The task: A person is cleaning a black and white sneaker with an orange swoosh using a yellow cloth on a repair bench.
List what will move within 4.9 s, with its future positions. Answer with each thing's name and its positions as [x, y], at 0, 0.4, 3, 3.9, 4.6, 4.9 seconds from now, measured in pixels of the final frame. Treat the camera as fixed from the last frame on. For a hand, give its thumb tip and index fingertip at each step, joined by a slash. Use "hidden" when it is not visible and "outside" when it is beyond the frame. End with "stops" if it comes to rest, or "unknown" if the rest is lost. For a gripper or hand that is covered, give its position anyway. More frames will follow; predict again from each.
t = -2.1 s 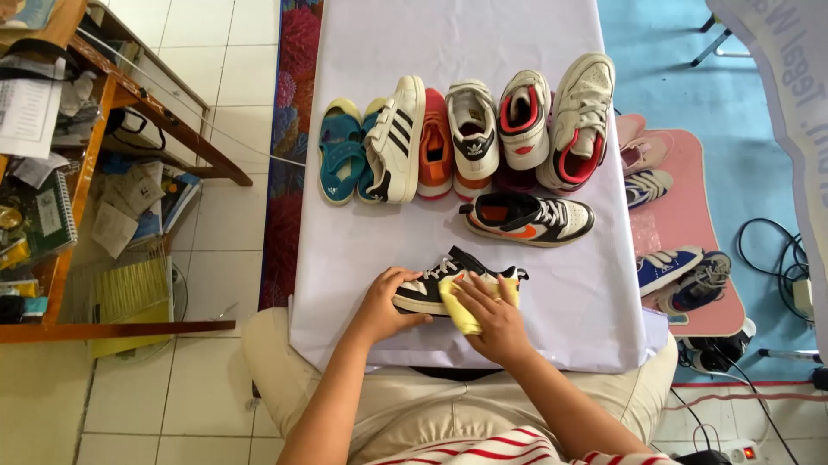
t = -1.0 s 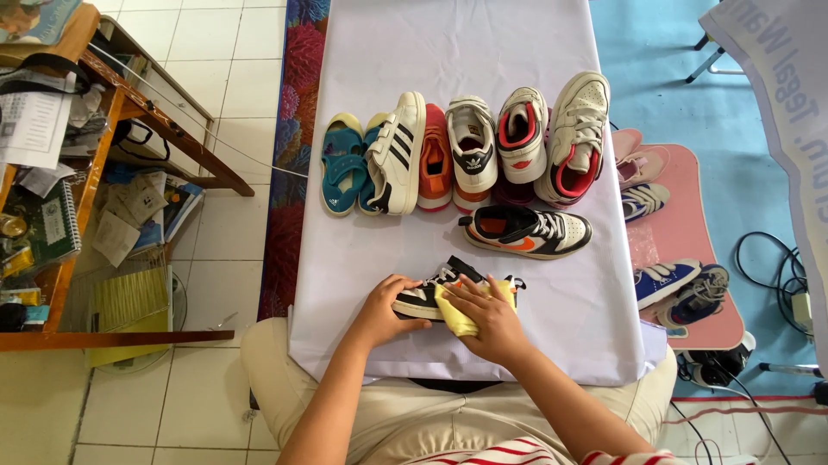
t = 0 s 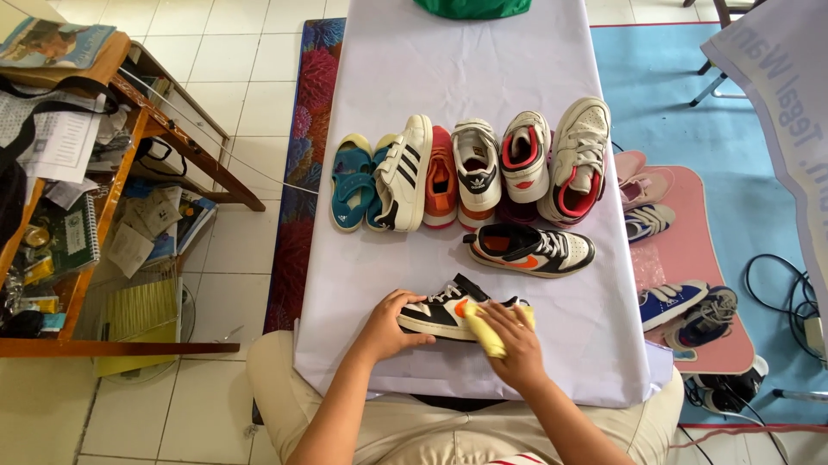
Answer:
black and white sneaker with orange swoosh: [457, 313] [462, 307] [457, 457] [457, 333] [457, 326] [456, 325]
yellow cloth: [493, 327] [536, 335] [592, 449] [574, 322] stops
left hand: [435, 341]/[426, 298] [435, 331]/[426, 295] outside/[407, 447] [430, 364]/[410, 308] [427, 353]/[410, 298] [428, 354]/[410, 297]
right hand: [488, 341]/[479, 314] [532, 339]/[530, 318] [597, 453]/[595, 438] [569, 334]/[576, 307] stops

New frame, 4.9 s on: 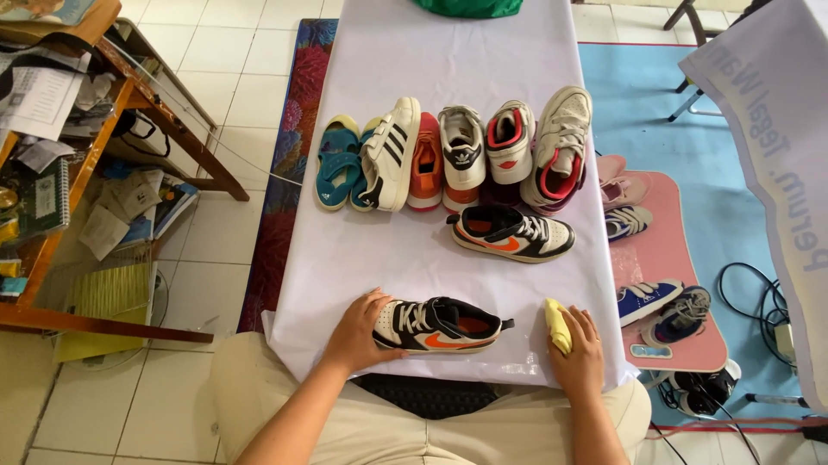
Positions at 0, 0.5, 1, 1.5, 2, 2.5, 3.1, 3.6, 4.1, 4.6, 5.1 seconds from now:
black and white sneaker with orange swoosh: [437, 325] [435, 324] [438, 323] [434, 324] [435, 329] [444, 297] [442, 315] [435, 314] stops
yellow cloth: [559, 325] [557, 325] [558, 324] [560, 325] [560, 325] [561, 324] [571, 324] [451, 317] [448, 322] stops
left hand: [407, 354]/[392, 296] [406, 353]/[391, 298] [410, 354]/[393, 295] [393, 323]/[374, 295] [401, 348]/[380, 295] [405, 309]/[397, 283] [399, 321]/[391, 284] stops
right hand: [553, 339]/[563, 312] [552, 339]/[563, 312] [553, 334]/[562, 309] [554, 336]/[563, 310] [553, 334]/[563, 309] [554, 335]/[564, 308] [571, 318]/[571, 323] [451, 340]/[442, 302] [448, 337]/[441, 306] stops

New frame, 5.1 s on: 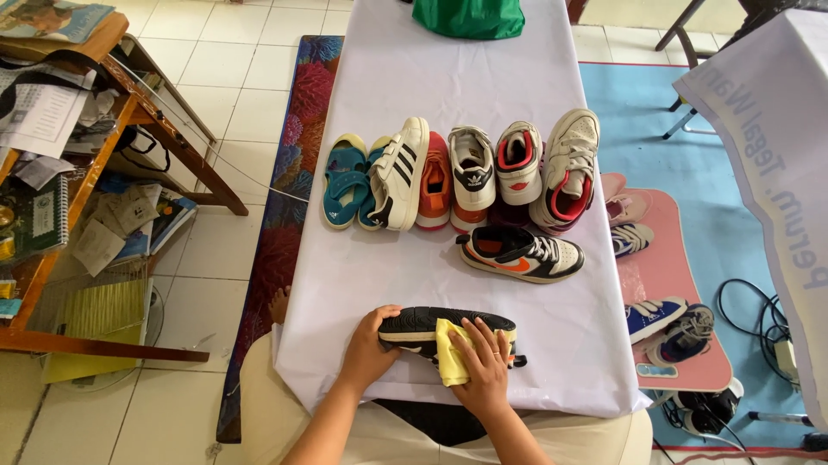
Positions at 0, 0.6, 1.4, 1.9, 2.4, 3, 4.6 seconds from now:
yellow cloth: [458, 350] [459, 348] [460, 348] [459, 349] [500, 347] [453, 333] [502, 342]
left hand: [403, 346]/[400, 313] [399, 346]/[399, 312] [413, 345]/[401, 313] [404, 326]/[407, 316] [384, 312]/[400, 318] [384, 313]/[400, 318] [390, 317]/[387, 300]
right hand: [452, 362]/[450, 334] [454, 360]/[451, 333] [454, 358]/[452, 333] [455, 363]/[449, 335] [497, 353]/[493, 335] [452, 358]/[431, 320] [493, 346]/[503, 324]

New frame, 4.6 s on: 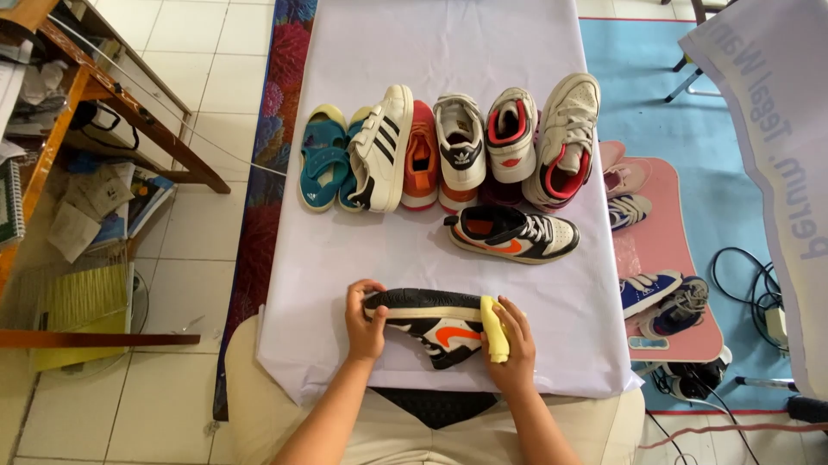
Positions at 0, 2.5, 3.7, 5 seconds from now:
yellow cloth: [494, 328] [499, 328] [505, 325] [476, 350]
left hand: [375, 306]/[374, 286] [468, 328]/[441, 303] [415, 312]/[392, 294] [389, 292]/[388, 297]
right hand: [485, 332]/[495, 309] [480, 335]/[500, 308] [492, 330]/[502, 311] [496, 370]/[463, 327]

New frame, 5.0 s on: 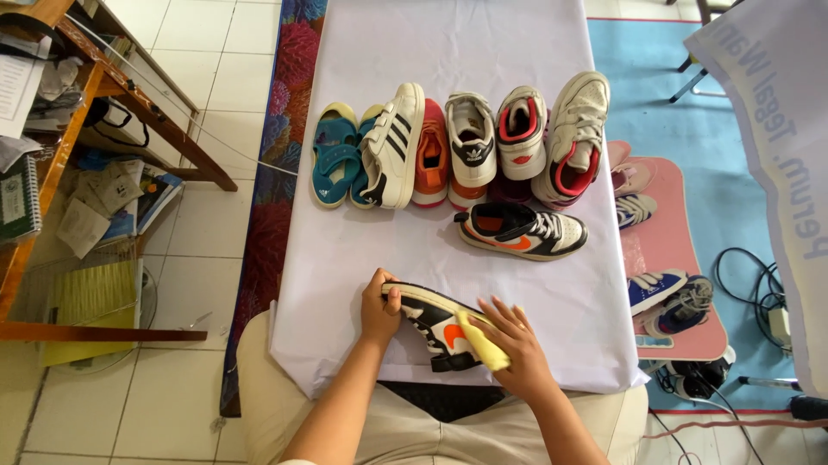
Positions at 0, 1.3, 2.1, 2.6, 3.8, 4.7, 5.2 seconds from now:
yellow cloth: [483, 341] [442, 311] [497, 341] [424, 292] [488, 340] [462, 327] [505, 339]
right hand: [502, 361]/[470, 319] [451, 334]/[416, 293] [515, 373]/[478, 317] [432, 321]/[391, 276] [507, 369]/[469, 315] [473, 356]/[437, 303] [496, 344]/[491, 315]

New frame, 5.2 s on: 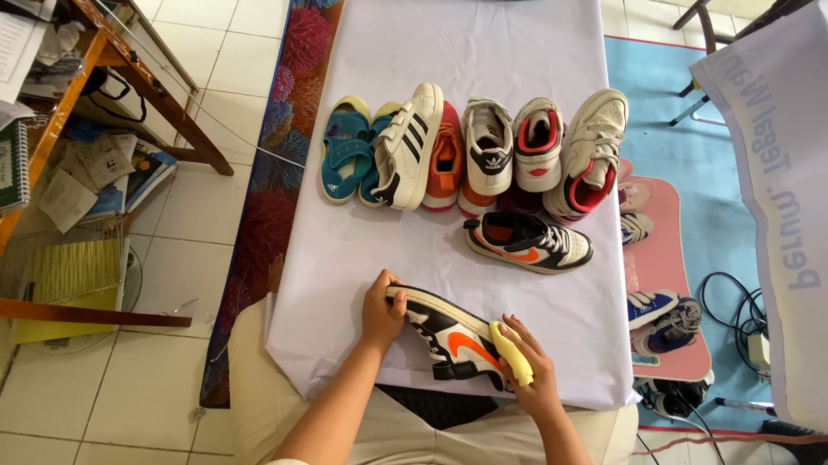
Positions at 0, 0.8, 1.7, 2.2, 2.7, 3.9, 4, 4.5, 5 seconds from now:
yellow cloth: [511, 353] [435, 310] [526, 331] [491, 360] [429, 314] [485, 358] [484, 358] [483, 361] [484, 365]
left hand: [403, 288]/[400, 293] [402, 289]/[400, 291] [402, 286]/[398, 292] [400, 285]/[400, 291] [398, 282]/[400, 288] [403, 289]/[405, 291] [403, 289]/[405, 291] [401, 286]/[404, 287] [392, 296]/[391, 308]
right hand: [501, 357]/[498, 328] [428, 328]/[417, 283] [515, 337]/[515, 320] [489, 372]/[476, 336] [408, 335]/[401, 284] [478, 378]/[473, 330] [478, 369]/[475, 331] [472, 370]/[471, 336] [466, 372]/[468, 341]

